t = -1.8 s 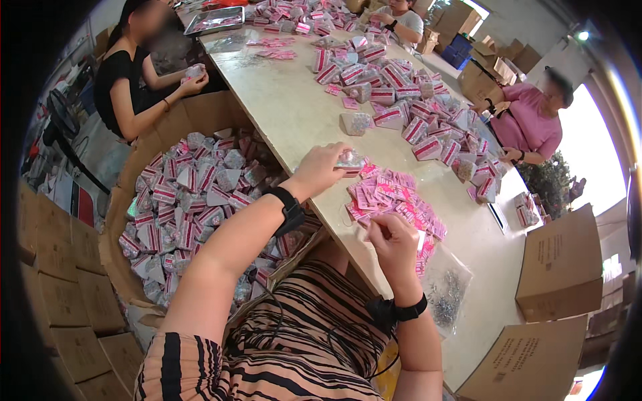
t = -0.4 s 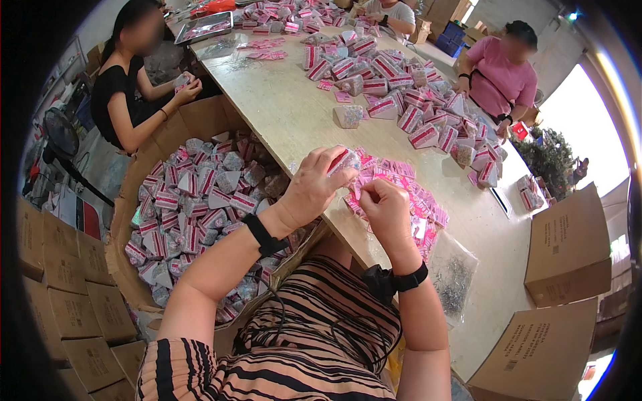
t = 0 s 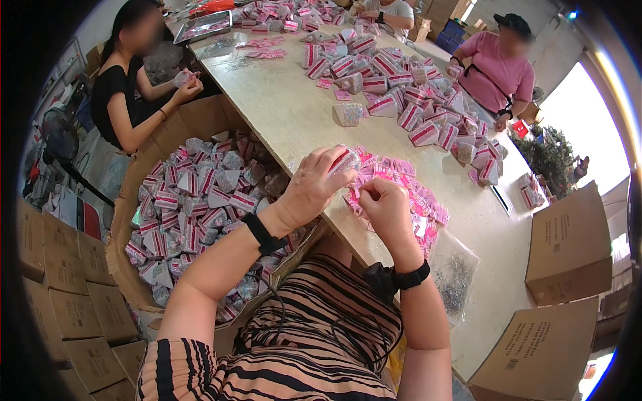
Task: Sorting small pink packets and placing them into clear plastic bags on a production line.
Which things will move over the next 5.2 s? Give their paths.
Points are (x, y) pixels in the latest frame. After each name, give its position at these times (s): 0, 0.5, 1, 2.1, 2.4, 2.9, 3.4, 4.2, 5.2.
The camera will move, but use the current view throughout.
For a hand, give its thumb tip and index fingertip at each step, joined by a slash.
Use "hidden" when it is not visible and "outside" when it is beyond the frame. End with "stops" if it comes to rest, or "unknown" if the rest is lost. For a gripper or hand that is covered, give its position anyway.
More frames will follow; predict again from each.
clear pyramid box with pink label: (345, 163) (345, 165) (346, 167) (348, 173) (348, 175) (335, 181) (336, 179) (336, 179) (340, 185)
small pink paper tag: (355, 196) (354, 201) (355, 204) (359, 217) (361, 219) (358, 222) (355, 230) hidden (354, 203)
left hand: (337, 182)/(355, 170) (336, 185)/(356, 172) (339, 189)/(355, 176) (341, 195)/(357, 181) (342, 197)/(358, 184) (330, 195)/(344, 174) (342, 210)/(346, 202) (334, 213)/(333, 193) (348, 204)/(338, 165)
right hand: (363, 194)/(363, 193) (362, 196)/(362, 196) (364, 194)/(363, 196) (360, 197)/(362, 202) (361, 198)/(364, 203) (358, 202)/(360, 208) (354, 210)/(355, 216) (359, 226)/(360, 222) (360, 203)/(362, 202)

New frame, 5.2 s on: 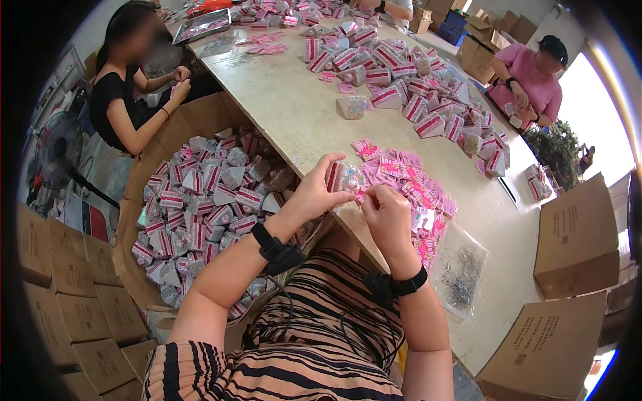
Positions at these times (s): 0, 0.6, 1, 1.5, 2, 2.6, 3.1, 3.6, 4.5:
clear pyramid box with pink label: (345, 178) (344, 181) (345, 183) (348, 186) (346, 182) (448, 99) hidden hidden hidden
small pink paper tag: (360, 196) (359, 197) (360, 198) (362, 203) (365, 209) hidden hidden hidden hidden
left hand: (354, 197)/(343, 158) (354, 199)/(342, 157) (355, 200)/(345, 157) (355, 199)/(348, 158) (360, 203)/(348, 158) (299, 196)/(291, 175) (248, 257)/(247, 236) (242, 256)/(236, 237) (325, 148)/(314, 132)
right hand: (367, 197)/(368, 196) (367, 199)/(369, 197) (366, 200)/(369, 199) (364, 204)/(369, 205) (366, 196)/(369, 203) (472, 131)/(468, 126) (447, 279)/(449, 272) (444, 280)/(447, 273) (453, 271)/(453, 265)

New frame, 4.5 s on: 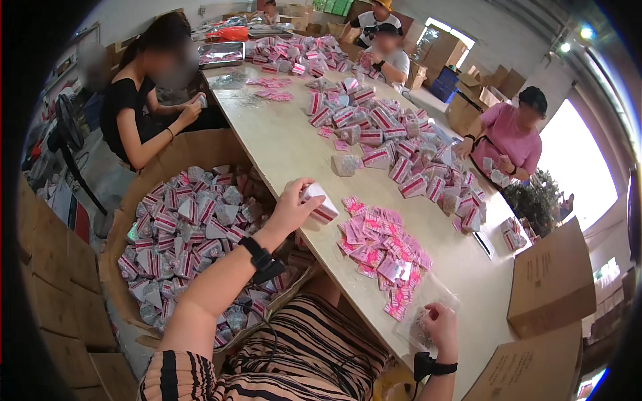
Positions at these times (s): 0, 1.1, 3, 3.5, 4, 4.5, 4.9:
clear pyramid box with pink label: (319, 204) (336, 201) (336, 201) (336, 201) (342, 205) (333, 211) (341, 223)
small pink paper tag: hidden (358, 243) (365, 254) (343, 275) (365, 262) (360, 242) (351, 248)
left hand: (320, 199)/(312, 184) (349, 242)/(346, 243) (347, 261)/(354, 253) (342, 264)/(341, 268) (337, 200)/(356, 188) (339, 221)/(327, 200) (342, 230)/(337, 212)
right hand: (428, 316)/(428, 311) (419, 282)/(420, 281) (355, 264)/(354, 267) (351, 277)/(350, 266) (368, 261)/(371, 257) (359, 250)/(362, 249) (354, 247)/(356, 244)

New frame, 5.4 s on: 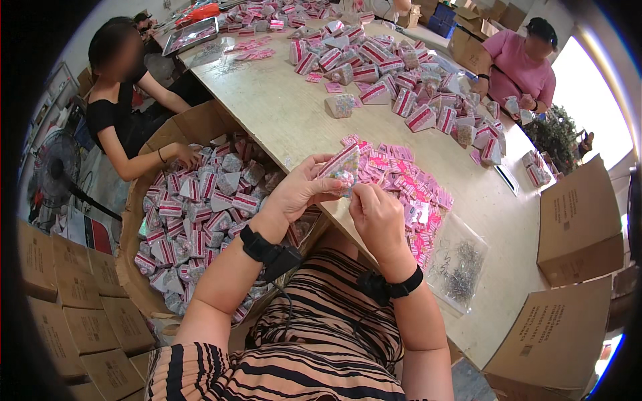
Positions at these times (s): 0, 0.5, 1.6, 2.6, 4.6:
clear pyramid box with pink label: (340, 169) (338, 167) (352, 183) hidden hidden
small pink paper tag: (356, 192) (359, 188) (354, 216) hidden hidden
small pink paper tag: hidden hidden hidden (362, 149) (420, 245)
left hand: (342, 182)/(336, 158) (343, 185)/(333, 158) (352, 201)/(343, 171) (360, 151)/(355, 145) (420, 222)/(422, 225)
right hand: (356, 196)/(358, 192) (356, 200)/(358, 196) (359, 203)/(361, 202) (452, 265)/(456, 251) (484, 254)/(482, 254)

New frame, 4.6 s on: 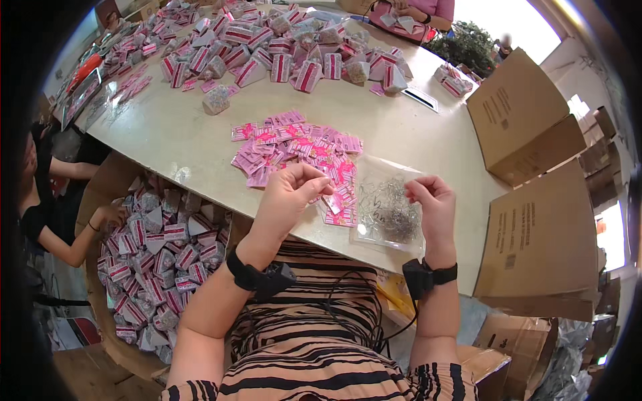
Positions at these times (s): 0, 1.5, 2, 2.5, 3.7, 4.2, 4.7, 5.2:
small pink paper tag: (332, 202) (331, 203) (331, 196) (326, 202) (310, 217) (299, 206) (285, 203) (295, 219)
left hand: (321, 178)/(325, 180) (333, 186)/(337, 187) (327, 183)/(333, 182) (314, 196)/(329, 186) (294, 215)/(307, 193) (280, 218)/(277, 219) (245, 219)/(245, 221) (184, 232)/(180, 219)
right hand: (414, 182)/(413, 182) (405, 182)/(404, 185) (346, 200)/(346, 197) (332, 199)/(334, 195) (306, 204)/(299, 209) (294, 222)/(290, 215) (294, 230)/(282, 222) (297, 240)/(287, 233)

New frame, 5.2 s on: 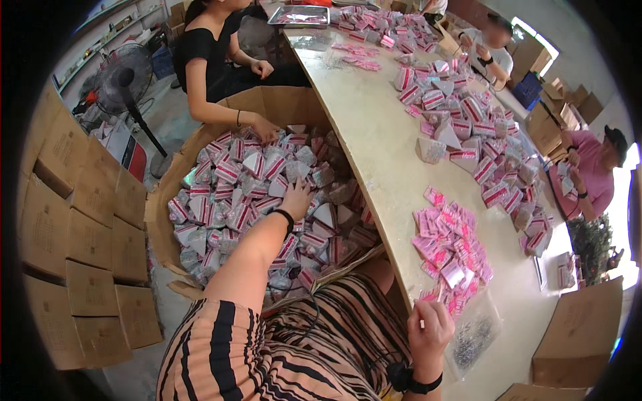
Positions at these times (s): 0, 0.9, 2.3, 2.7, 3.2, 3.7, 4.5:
clear pyramid box with pink label: hidden (330, 188) (389, 222) (386, 221) (388, 224) (391, 226) (404, 214)
small pink paper tag: (431, 298) (429, 274) (401, 248) (401, 248) (402, 248) (404, 251) (407, 263)
left hand: (306, 203)/(313, 191) (332, 191)/(332, 187) (394, 237)/(385, 203) (388, 239)/(379, 197) (395, 241)/(381, 200) (400, 242)/(386, 205) (407, 258)/(410, 247)
right hand: (416, 310)/(419, 302) (414, 284)/(417, 280) (410, 248)/(414, 249) (408, 250)/(413, 253) (410, 252)/(413, 252) (415, 253)/(417, 252) (415, 263)/(416, 262)

